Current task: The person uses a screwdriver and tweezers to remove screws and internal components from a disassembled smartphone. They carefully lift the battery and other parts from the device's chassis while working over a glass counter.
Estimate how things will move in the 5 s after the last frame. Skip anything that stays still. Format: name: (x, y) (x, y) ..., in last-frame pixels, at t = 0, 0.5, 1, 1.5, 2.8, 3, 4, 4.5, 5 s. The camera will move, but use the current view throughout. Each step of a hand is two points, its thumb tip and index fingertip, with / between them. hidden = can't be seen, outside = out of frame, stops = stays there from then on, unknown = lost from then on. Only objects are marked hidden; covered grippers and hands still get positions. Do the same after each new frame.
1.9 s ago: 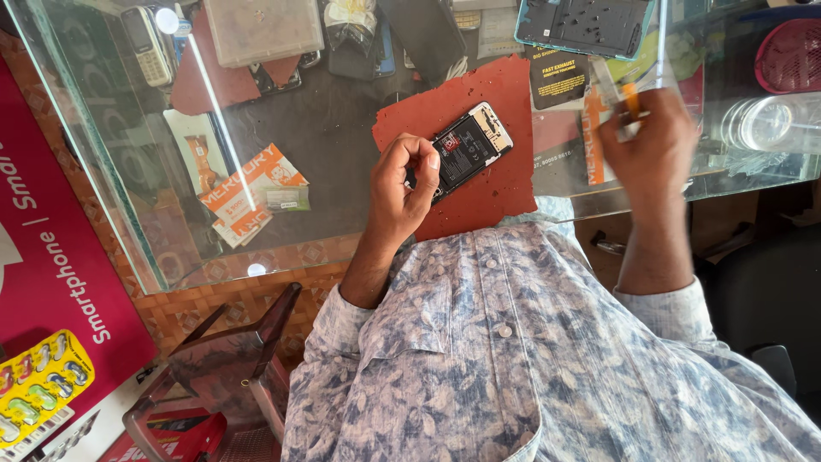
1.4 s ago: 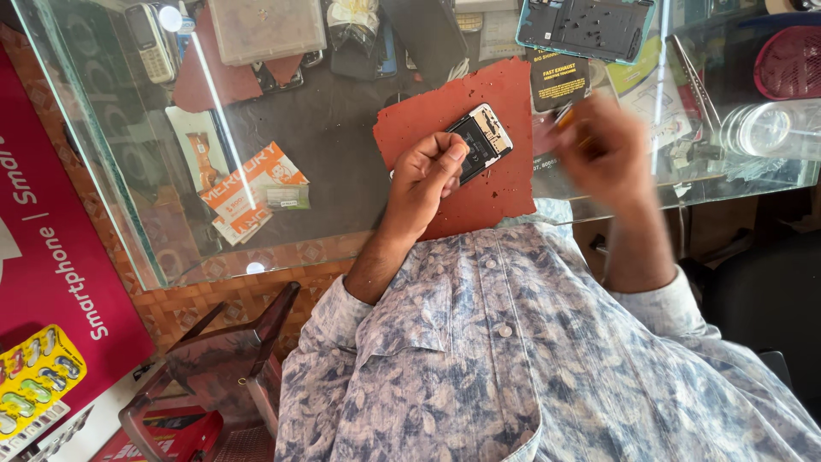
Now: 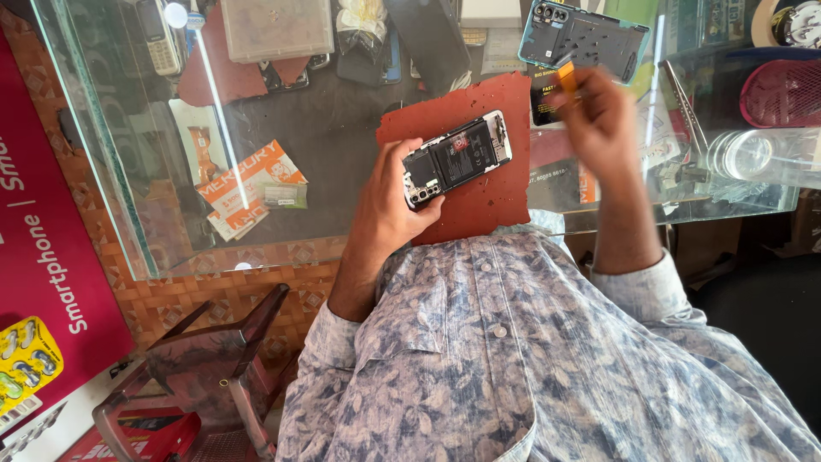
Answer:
opened smartphone: (457, 158) (465, 164) (484, 176) (483, 179) (475, 169) stops
orange screwdriver: (568, 85) (549, 108) (590, 109) (594, 133) (464, 129) (462, 134) (441, 139) (440, 133) (435, 137)
left hand: (441, 198)/(415, 140) (443, 210)/(401, 127) (448, 231)/(402, 136) (405, 173)/(405, 141) (431, 156)/(441, 154) stops
right hand: (562, 99)/(560, 83) (531, 122)/(526, 117) (570, 128)/(561, 122) (564, 137)/(559, 133) (460, 141)/(489, 119) (459, 143)/(484, 125) (433, 147)/(443, 127) (439, 150)/(452, 118) (436, 149)/(450, 119)

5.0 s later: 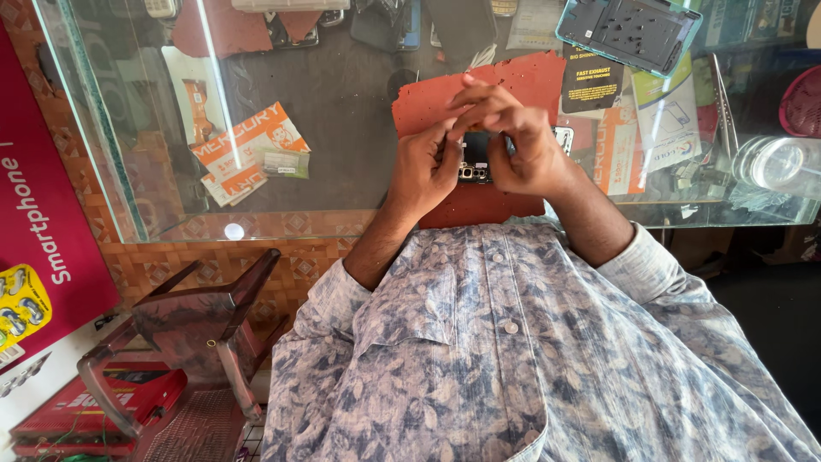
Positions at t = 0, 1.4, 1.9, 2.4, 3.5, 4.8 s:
opened smartphone: (505, 154) (510, 153) (511, 151) (507, 134) (548, 157) (467, 120)
orange screwdriver: (472, 113) (721, 9) (751, 36) (645, 113) (699, 148) (649, 88)
left hand: (455, 136)/(465, 130) (458, 131)/(464, 123) (456, 130)/(465, 125) (428, 123)/(450, 111) (454, 163)/(459, 120) (409, 128)/(416, 106)
right hand: (469, 126)/(496, 94) (690, 17)/outside (701, 47)/(710, 32) (598, 109)/(589, 108) (662, 135)/(654, 131) (626, 96)/(622, 92)

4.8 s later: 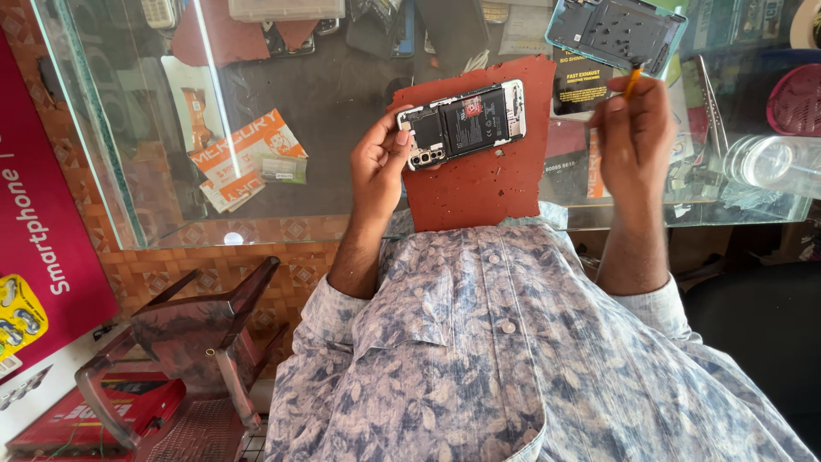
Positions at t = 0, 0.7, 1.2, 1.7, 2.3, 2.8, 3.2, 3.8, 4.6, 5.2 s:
opened smartphone: (462, 124) (465, 128) (443, 134) (457, 226) (463, 226) (462, 223) (476, 231) (473, 231) (480, 236) (485, 239)
orange screwdriver: (630, 87) (683, 84) (681, 91) stops
metal tweezers: (712, 105) (712, 105) (744, 75) (710, 173) (583, 227) (562, 236) (553, 237) (580, 234) (589, 210) (592, 245)
left hand: (404, 134)/(411, 111) (420, 147)/(415, 114) (379, 119)/(379, 106) (449, 162)/(457, 140) (443, 165)/(469, 145) (435, 161)/(461, 148) (443, 161)/(472, 146) (436, 167)/(466, 149) (505, 221)/(490, 145) (510, 218)/(494, 152)
right hand: (618, 97)/(614, 94) (690, 111)/(694, 98) (732, 110)/(730, 101) (624, 179)/(632, 163) (541, 223)/(568, 215) (524, 226)/(554, 227) (521, 227)/(554, 231) (536, 229)/(577, 221) (559, 218)/(572, 211) (557, 236)/(589, 232)

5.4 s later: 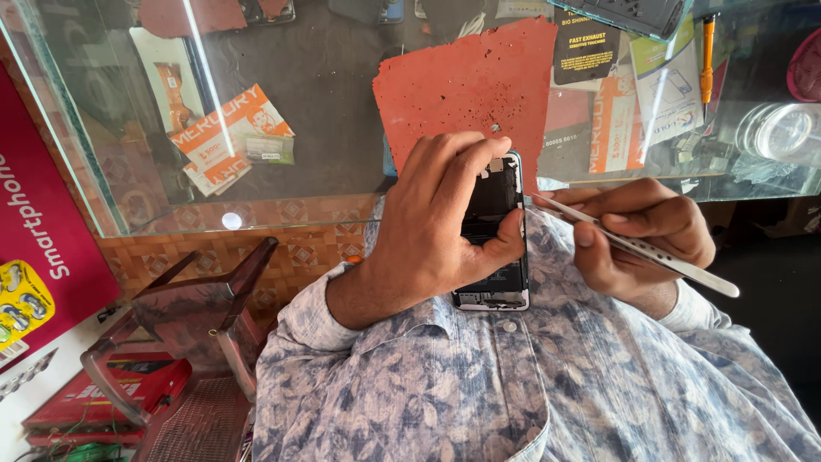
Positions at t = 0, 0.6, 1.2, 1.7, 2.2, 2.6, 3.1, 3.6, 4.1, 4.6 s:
opened smartphone: (490, 230) (489, 230) (488, 232) (491, 231) (494, 233) (497, 234) (504, 141) (510, 146) (504, 135) (476, 118)
metal tweezers: (635, 245) (615, 266) (638, 236) (625, 176) (649, 189) (732, 154) (619, 117) (605, 140) (608, 95) (562, 102)
left hand: (520, 211)/(502, 140) (515, 208)/(509, 140) (518, 215)/(509, 144) (528, 215)/(515, 143) (527, 222)/(518, 143) (523, 223)/(515, 144) (537, 155)/(493, 96) (536, 194)/(506, 129) (519, 151)/(497, 114) (490, 138)/(478, 85)
right hand: (584, 224)/(622, 217) (562, 238)/(602, 243) (572, 211)/(600, 217) (579, 187)/(591, 180) (598, 184)/(613, 179) (673, 165)/(643, 175) (558, 133)/(556, 140) (568, 162)/(556, 114) (581, 140)/(573, 95) (527, 92)/(545, 82)

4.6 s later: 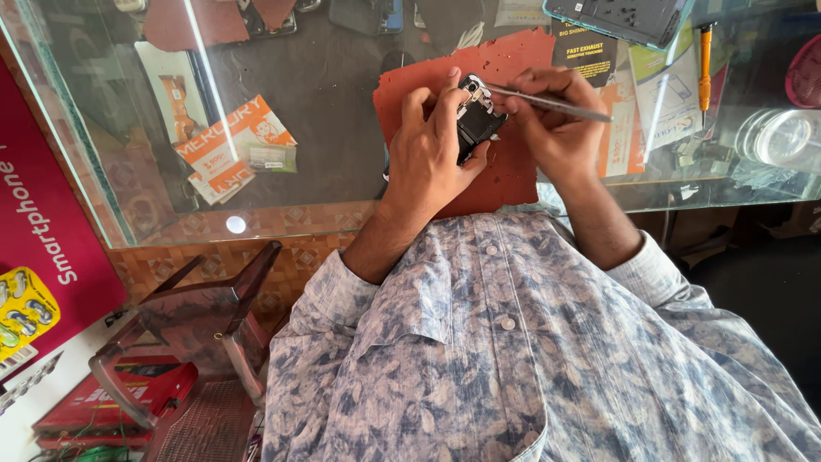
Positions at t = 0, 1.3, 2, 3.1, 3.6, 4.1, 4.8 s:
opened smartphone: (464, 126) (468, 128) (471, 122) (463, 139) (502, 120) (505, 120) (513, 105)
metal tweezers: (548, 104) (528, 139) (527, 146) (522, 155) (543, 136) (516, 124) (510, 121)
left hand: (480, 143)/(463, 94) (483, 144)/(462, 92) (481, 143)/(463, 91) (483, 145)/(454, 83) (517, 132)/(507, 72) (525, 134)/(511, 72) (539, 108)/(535, 62)
right hand: (513, 96)/(530, 86) (501, 114)/(512, 122) (506, 108)/(505, 112) (491, 130)/(499, 113) (519, 102)/(525, 75) (508, 92)/(519, 81) (528, 75)/(545, 64)

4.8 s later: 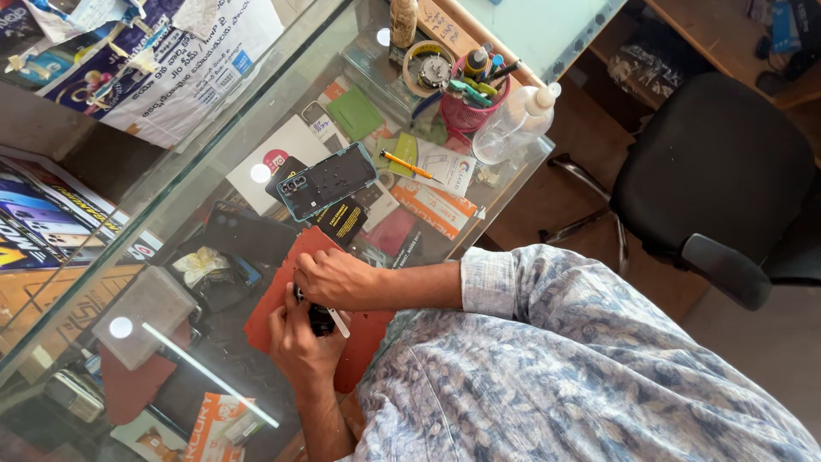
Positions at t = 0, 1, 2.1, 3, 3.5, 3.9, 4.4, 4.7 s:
opened smartphone: (317, 320) (305, 299) (285, 338) (285, 361) stops
metal tweezers: (333, 317) (356, 285) (329, 329) (335, 333) (337, 342) (336, 339) (334, 357) (327, 346)
left hand: (333, 302)/(302, 292) (319, 310)/(292, 291) (303, 346)/(270, 329) (304, 366)/(270, 357) stops
right hand: (315, 288)/(316, 275) (328, 286)/(328, 278) (305, 316)/(303, 314) (304, 338)/(302, 334) (298, 339)/(295, 339) (302, 341)/(297, 338) (297, 347)/(289, 349) (288, 342)/(281, 343)

